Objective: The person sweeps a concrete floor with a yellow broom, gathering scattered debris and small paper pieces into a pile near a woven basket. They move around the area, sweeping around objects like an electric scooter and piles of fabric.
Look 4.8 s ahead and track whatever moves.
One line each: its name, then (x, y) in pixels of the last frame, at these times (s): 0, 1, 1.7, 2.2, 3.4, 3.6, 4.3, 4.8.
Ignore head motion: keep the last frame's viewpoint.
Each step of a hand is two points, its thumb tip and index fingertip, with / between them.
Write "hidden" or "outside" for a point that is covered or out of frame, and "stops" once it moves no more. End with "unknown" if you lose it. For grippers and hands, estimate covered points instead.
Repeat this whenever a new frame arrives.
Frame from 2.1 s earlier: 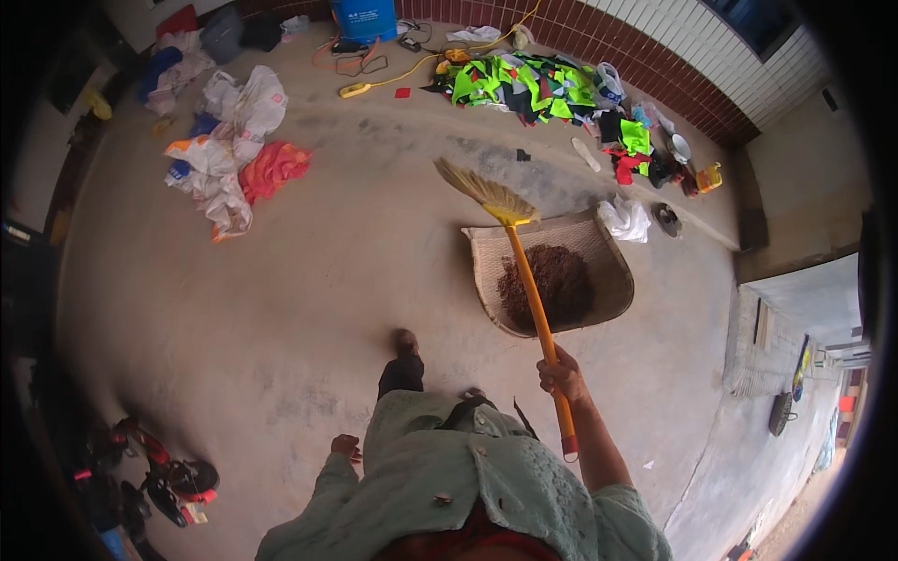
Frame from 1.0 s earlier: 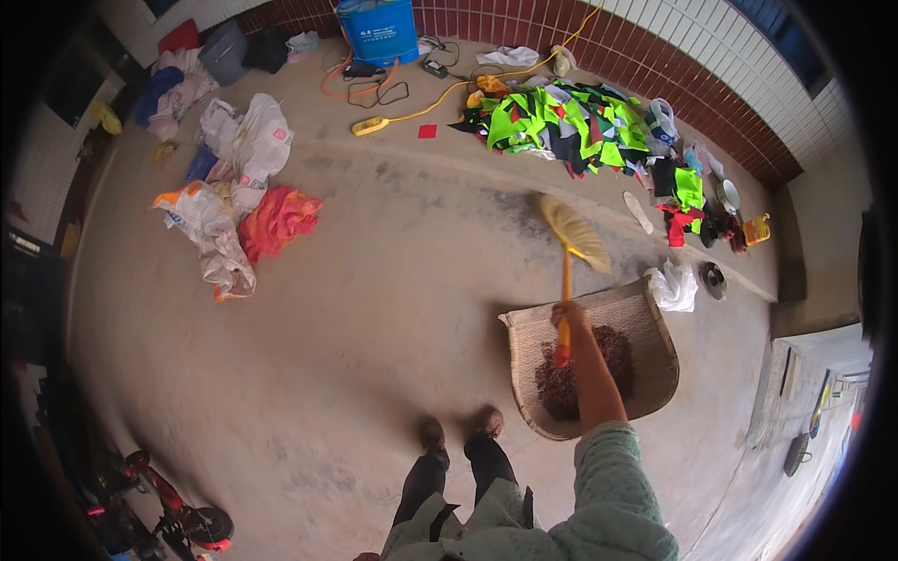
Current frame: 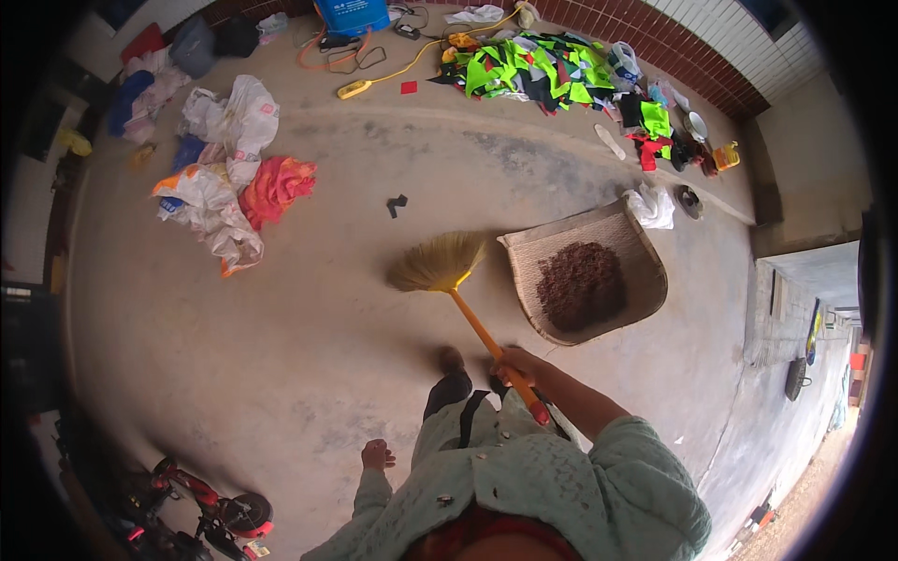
yellow straw broom: (457, 299) (453, 270) (482, 268) (449, 252) (420, 282) (452, 293) (585, 422) (488, 322)
small black fabric scrap: (397, 205) (433, 203) (433, 203) (462, 231) (447, 248) stops
left hand: (384, 444)/(385, 441) (393, 469)/(394, 469) (389, 458)/(391, 459) (396, 472)/(395, 471) (370, 439)/(370, 437) (355, 453)/(355, 450) (408, 416)/(406, 413) (370, 442)/(368, 439)
right hand: (497, 362)/(493, 353) (487, 334)/(485, 331) (527, 371)/(515, 350) (472, 308)/(469, 306) (479, 359)/(468, 350) (472, 352)/(471, 349) (590, 504)/(583, 488) (525, 396)/(511, 387)

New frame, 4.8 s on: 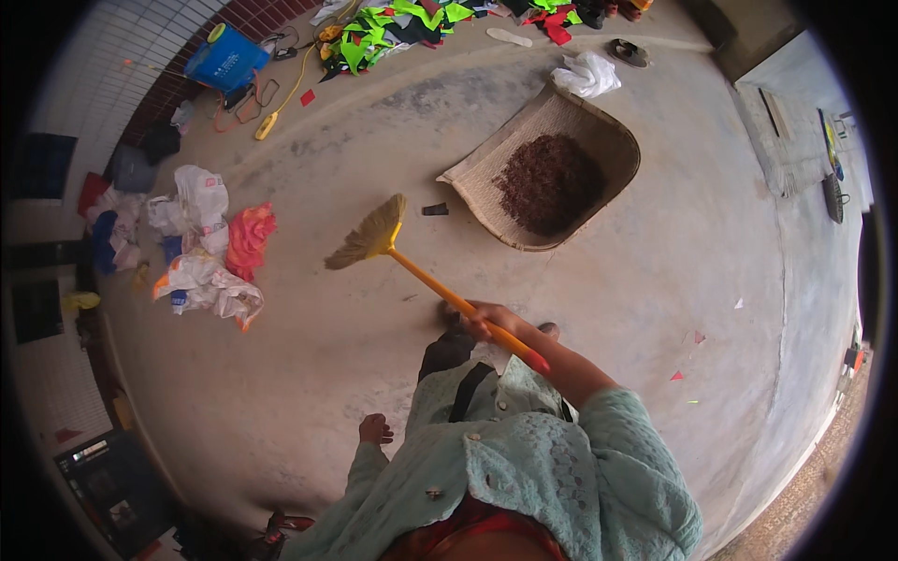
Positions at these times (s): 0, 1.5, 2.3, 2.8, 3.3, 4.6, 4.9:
yellow straw broom: (404, 262) (439, 326) (669, 342) (624, 330) (719, 307) (735, 175) (708, 159)
left hand: (382, 417)/(383, 415) (382, 417)/(380, 415) (410, 348)/(409, 346) (446, 324)/(444, 321) (437, 349)/(436, 350) (604, 237)/(597, 240) (630, 188)/(627, 190)
right hand: (478, 318)/(463, 314) (480, 375)/(470, 351) (649, 410)/(657, 391) (625, 413)/(630, 391) (703, 374)/(709, 357) (753, 249)/(747, 235) (741, 221)/(734, 211)

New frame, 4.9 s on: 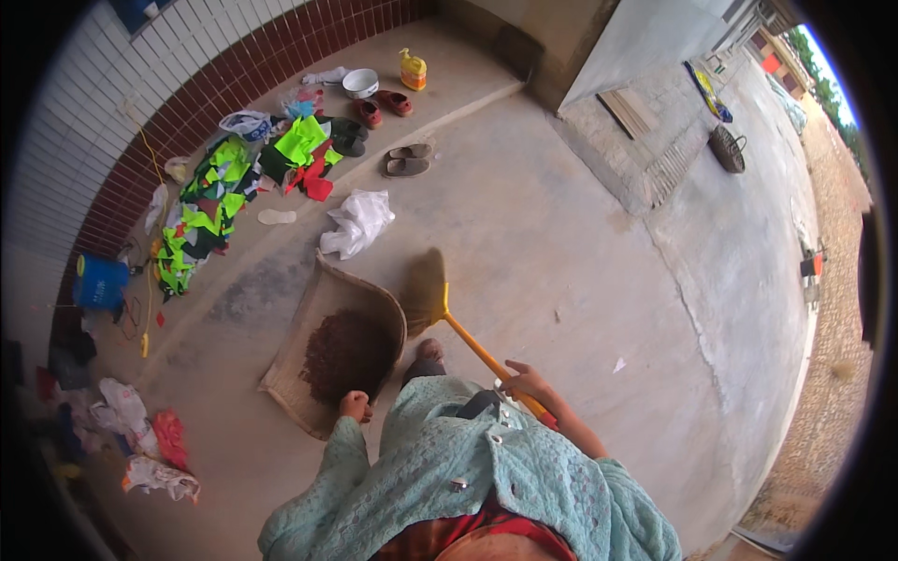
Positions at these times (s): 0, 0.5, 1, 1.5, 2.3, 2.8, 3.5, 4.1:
yellow straw broom: (453, 323) (589, 267) (518, 165) (508, 142) (517, 111) (522, 81) (575, 141) (549, 101)
left hand: (365, 397)/(365, 397) (370, 338)/(370, 339) (389, 309)/(388, 309) (401, 255)/(402, 260) (396, 222)/(394, 226) (411, 202)/(410, 207) (417, 186)/(414, 191) (421, 172)/(418, 176)
right hand: (506, 387)/(509, 363) (588, 329)/(592, 316) (570, 230)/(562, 218) (549, 170)/(549, 168) (546, 138)/(546, 141) (553, 113)/(550, 114) (594, 168)/(590, 170) (596, 159)/(593, 153)

